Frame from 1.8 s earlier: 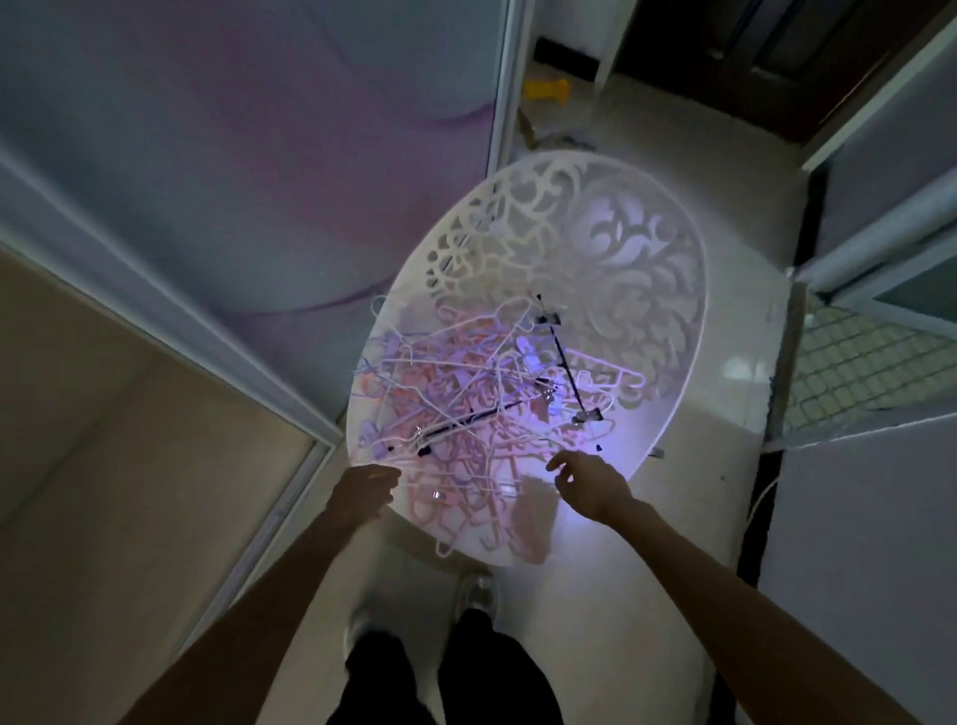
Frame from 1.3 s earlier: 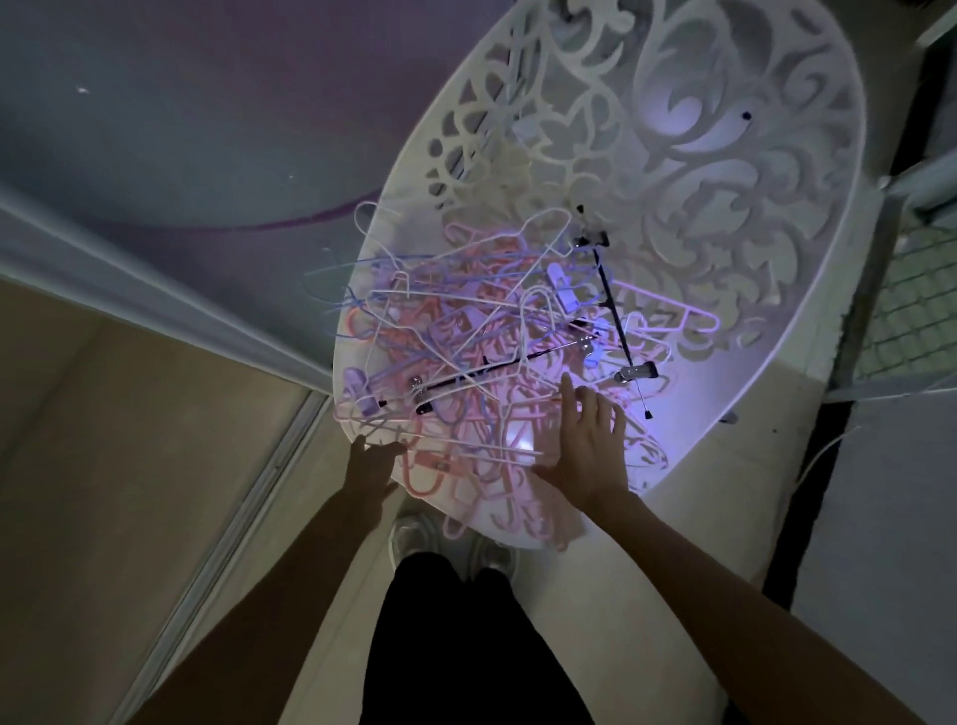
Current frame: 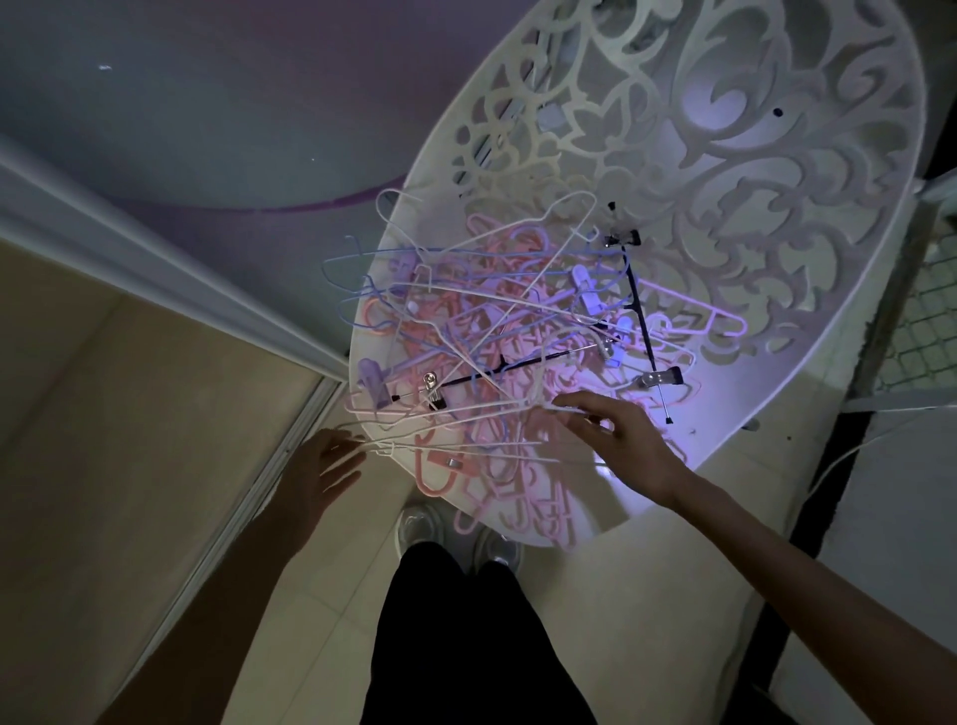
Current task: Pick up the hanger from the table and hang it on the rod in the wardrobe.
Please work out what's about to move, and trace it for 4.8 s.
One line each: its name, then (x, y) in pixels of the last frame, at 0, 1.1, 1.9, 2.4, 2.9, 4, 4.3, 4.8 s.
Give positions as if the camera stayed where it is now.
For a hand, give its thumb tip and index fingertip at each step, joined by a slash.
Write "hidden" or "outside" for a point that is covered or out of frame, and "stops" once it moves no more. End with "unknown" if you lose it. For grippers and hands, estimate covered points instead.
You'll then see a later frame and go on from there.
white wire hanger: (501, 426) (497, 367) (499, 361) (505, 373) (508, 361) (502, 348) (495, 336) (495, 333)
white wire hanger: (501, 426) (497, 367) (499, 361) (505, 373) (508, 361) (502, 348) (495, 336) (495, 333)
left hand: (338, 438)/(352, 439) (423, 439)/(411, 439) (403, 426)/(360, 394) (404, 467)/(354, 403) (411, 448)/(340, 405) (398, 437)/(393, 425) (404, 443)/(397, 425) (404, 438)/(401, 428)
right hand: (563, 416)/(547, 406) (502, 335)/(484, 320) (494, 336)/(492, 308) (393, 430)/(416, 411) (400, 421)/(416, 421) (396, 424)/(418, 421) (422, 415)/(432, 410) (408, 416)/(416, 421)

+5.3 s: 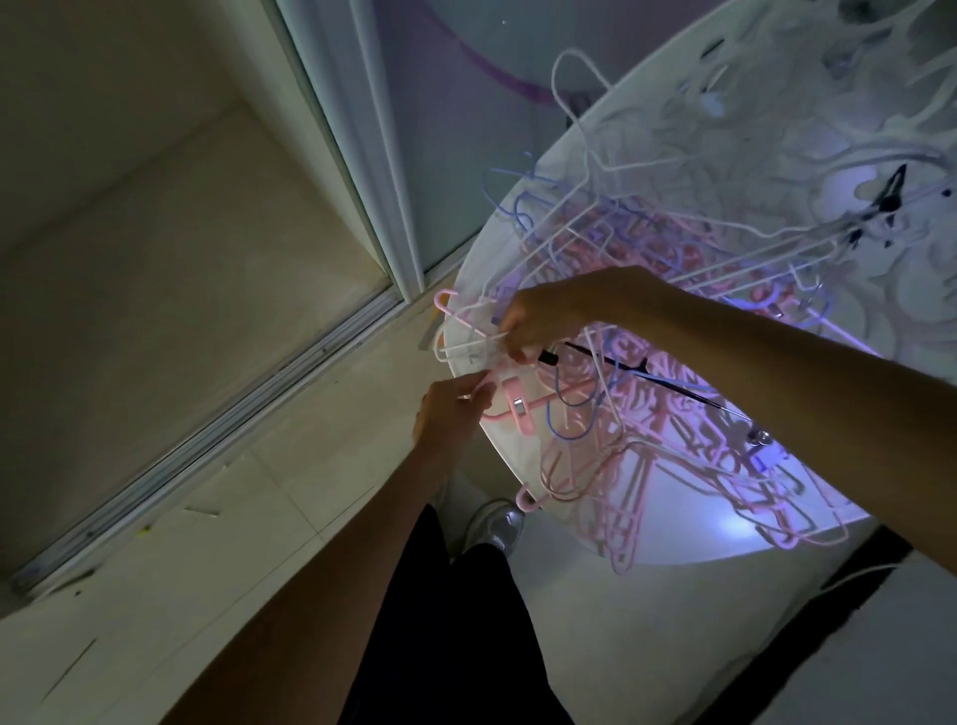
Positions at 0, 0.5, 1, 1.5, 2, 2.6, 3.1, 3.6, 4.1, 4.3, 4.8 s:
white wire hanger: (636, 269) (761, 274) outside hidden hidden (921, 423) hidden hidden hidden hidden hidden
white wire hanger: (636, 269) (761, 274) outside hidden hidden (891, 369) hidden hidden hidden hidden hidden
white wire hanger: (636, 269) (796, 273) hidden hidden hidden hidden hidden hidden hidden hidden hidden
left hand: (491, 385)/(492, 377) (421, 265)/(454, 304) (810, 450)/(741, 567) unknown
right hand: (504, 348)/(523, 364) (554, 379)/(545, 374) outside/(689, 674) unknown

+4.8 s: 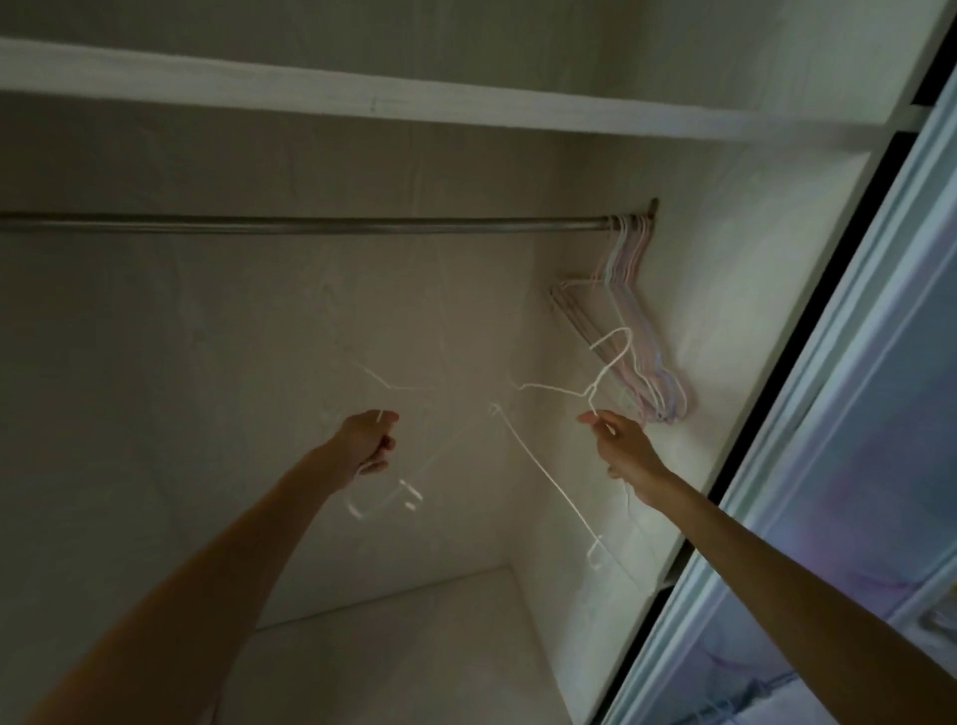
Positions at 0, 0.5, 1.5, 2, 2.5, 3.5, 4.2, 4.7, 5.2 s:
white wire hanger: (580, 463) (531, 495) (521, 518) (560, 418) (541, 378) (609, 353) (610, 341) stops
white wire hanger: (404, 433) (388, 447) (382, 443) (359, 426) (422, 397) (424, 407) (556, 366) (540, 356) (565, 348)
left hand: (387, 421)/(399, 420) (374, 420)/(380, 428) (383, 367)/(400, 373) (363, 337)/(367, 337) (402, 310)/(403, 313) (435, 332)/(435, 340) (495, 276)/(477, 238) (439, 281)/(434, 201) (437, 286)/(435, 204)
right hand: (594, 418)/(576, 420) (542, 439)/(530, 431) (515, 457)/(511, 455) (522, 332)/(517, 347) (501, 296)/(507, 306) (590, 252)/(605, 206) (557, 321)/(543, 324) (531, 311)/(542, 305) (553, 257)/(560, 219)

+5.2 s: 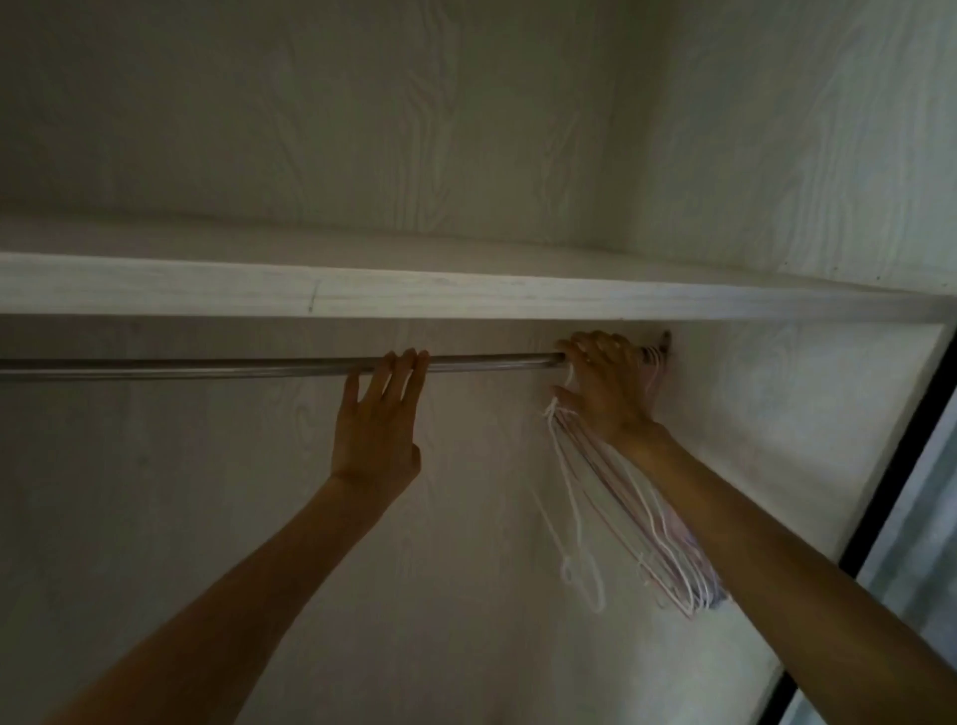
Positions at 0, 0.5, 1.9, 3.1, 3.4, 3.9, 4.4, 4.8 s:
white wire hanger: (571, 501) (615, 500) hidden hidden hidden hidden hidden hidden
left hand: (419, 432)/(420, 342) (425, 442)/(419, 346) outside outside outside outside outside outside
right hand: (555, 391)/(562, 349) (606, 396)/(618, 344) outside outside outside outside outside outside

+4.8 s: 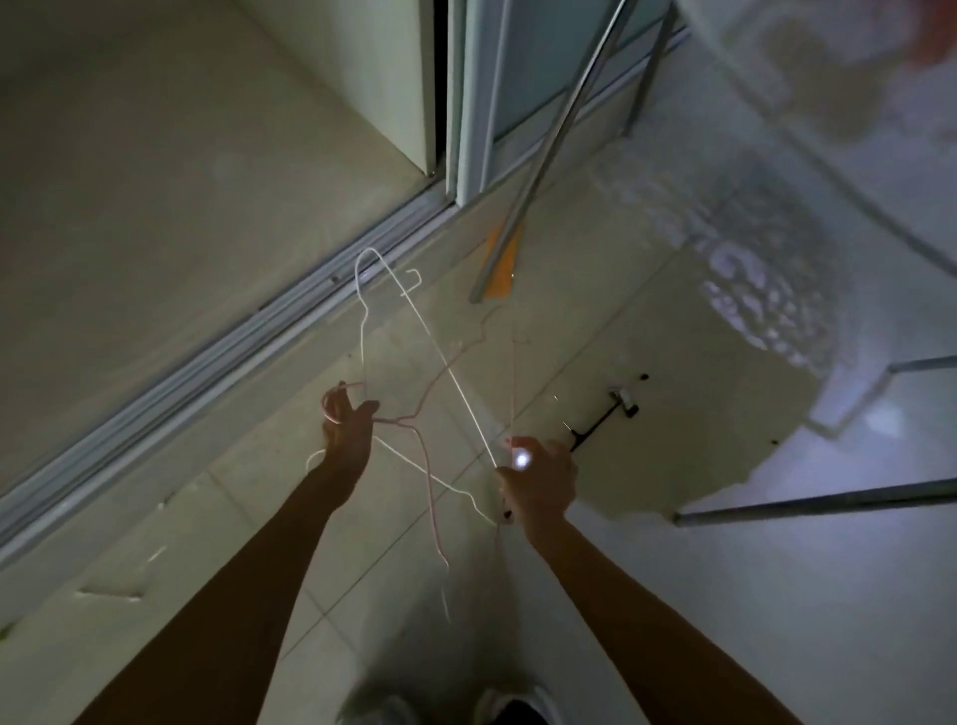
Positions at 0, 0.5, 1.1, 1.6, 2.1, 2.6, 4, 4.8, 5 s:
left hand: (375, 399)/(348, 385) (391, 380)/(404, 413) unknown
right hand: (500, 468)/(510, 441) (507, 486)/(513, 478) unknown

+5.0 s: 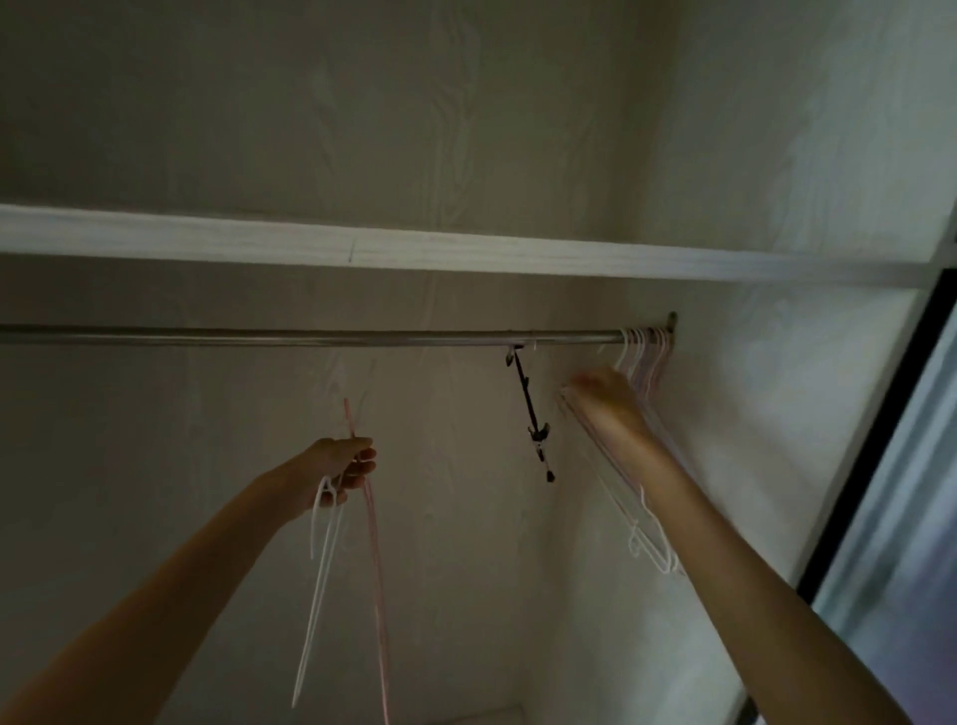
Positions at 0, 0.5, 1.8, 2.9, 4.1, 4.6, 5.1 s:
white wire hanger: (325, 561) (355, 550) (393, 591) (405, 554) (453, 512) (412, 509) (559, 484)
black clip hanger: (528, 401) (534, 389) (602, 392) stops
pink wire hanger: (374, 553) (390, 550) (447, 602) (570, 475) (593, 461) stops
left hand: (374, 444)/(374, 462) (402, 438)/(406, 455) (448, 463)/(439, 478) (413, 449)/(410, 450) (406, 440)/(415, 433) (464, 471)/(472, 456) (443, 373)/(443, 315)
right hand: (571, 381)/(566, 392) (560, 356)/(548, 321) (433, 542)/(426, 550) (558, 431)/(557, 434) (529, 402)/(526, 402) (455, 447)/(456, 454) (524, 388)/(521, 399)

